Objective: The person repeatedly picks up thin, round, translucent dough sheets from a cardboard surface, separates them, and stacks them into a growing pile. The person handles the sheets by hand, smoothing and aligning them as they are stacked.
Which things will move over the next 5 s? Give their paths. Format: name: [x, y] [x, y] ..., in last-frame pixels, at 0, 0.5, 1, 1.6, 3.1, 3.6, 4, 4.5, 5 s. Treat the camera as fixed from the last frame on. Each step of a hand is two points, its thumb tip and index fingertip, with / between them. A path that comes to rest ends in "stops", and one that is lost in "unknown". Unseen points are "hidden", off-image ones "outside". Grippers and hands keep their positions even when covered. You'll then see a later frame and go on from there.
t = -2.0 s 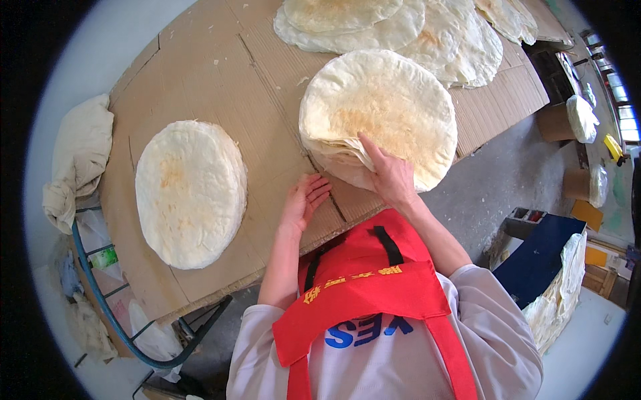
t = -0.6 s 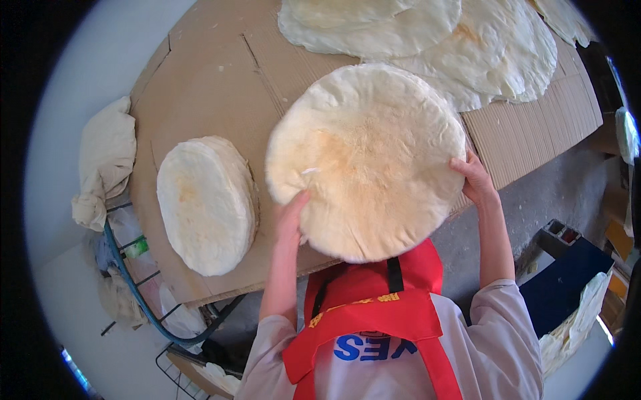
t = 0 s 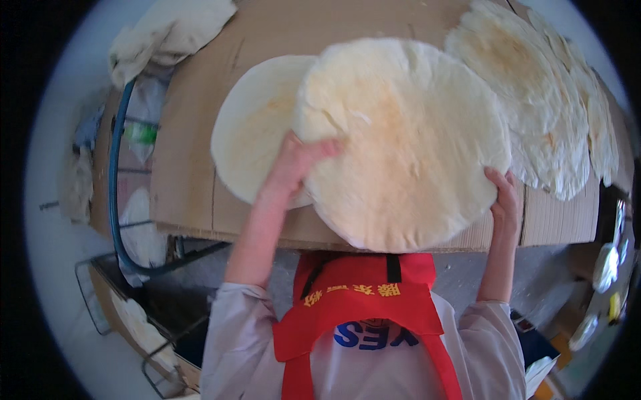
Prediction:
stack of round dough sheets: [403, 145] [296, 125] [296, 129] [300, 131] [287, 129] stops
thin translucent dough sheet: hidden hidden hidden hidden [290, 125] [286, 124] [291, 124] [261, 4] [310, 83]
left hand: [342, 145]/[335, 122] [237, 122]/[242, 114] [231, 123]/[227, 119] [254, 174]/[257, 165] [221, 162]/[220, 161] [232, 182]/[241, 186] [249, 208]/[252, 201] [287, 180]/[276, 146] [304, 164]/[295, 128]
right hand: [489, 170]/[488, 151] [372, 132]/[383, 114] [377, 141]/[389, 127] [318, 199]/[323, 187] [317, 116]/[320, 83] [293, 191]/[273, 166] [298, 179]/[281, 160] outside [323, 123]/[319, 118]

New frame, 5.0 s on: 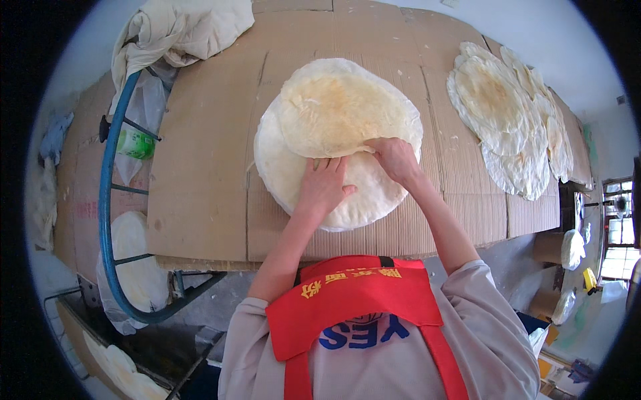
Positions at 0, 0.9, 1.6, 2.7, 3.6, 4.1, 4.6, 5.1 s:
stack of round dough sheets: [338, 165] [338, 165] [338, 165] [338, 165] [338, 165] [338, 165] [336, 152] [337, 152]
thin translucent dough sheet: [348, 112] [337, 149] [341, 120] [335, 153] stops
left hand: [353, 187]/[344, 153] [299, 208]/[301, 199] [314, 197]/[317, 185] [242, 173]/[240, 171] [269, 140]/[258, 115] [340, 165]/[347, 135] [254, 138]/[253, 137] [262, 146]/[258, 135]
right hand: [376, 150]/[370, 146] [351, 213]/[340, 194] [365, 112]/[365, 110] [396, 162]/[405, 141] [394, 149]/[414, 132] [374, 152]/[385, 131] [395, 161]/[403, 160] [395, 153]/[405, 151]

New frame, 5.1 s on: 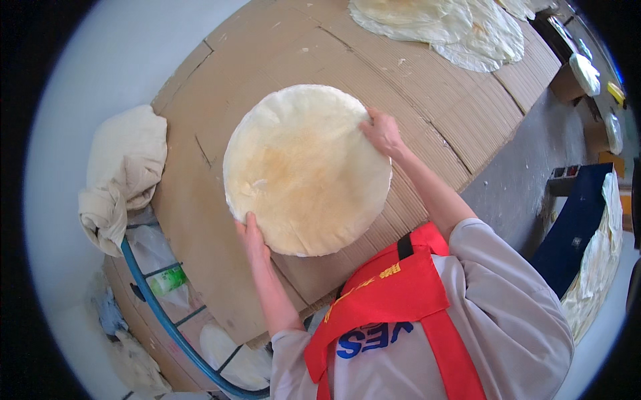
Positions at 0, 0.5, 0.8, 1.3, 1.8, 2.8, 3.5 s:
left hand: [249, 213]/[242, 206] [252, 219]/[236, 206] [242, 213]/[247, 208] [312, 182]/[287, 154] [346, 181]/[329, 148] [317, 154]/[304, 123] [341, 121]/[322, 100]
right hand: [359, 126]/[367, 114] [358, 114]/[362, 110] [352, 99]/[347, 106] [346, 104]/[348, 78] [424, 126]/[428, 109] [420, 147]/[411, 124] unknown

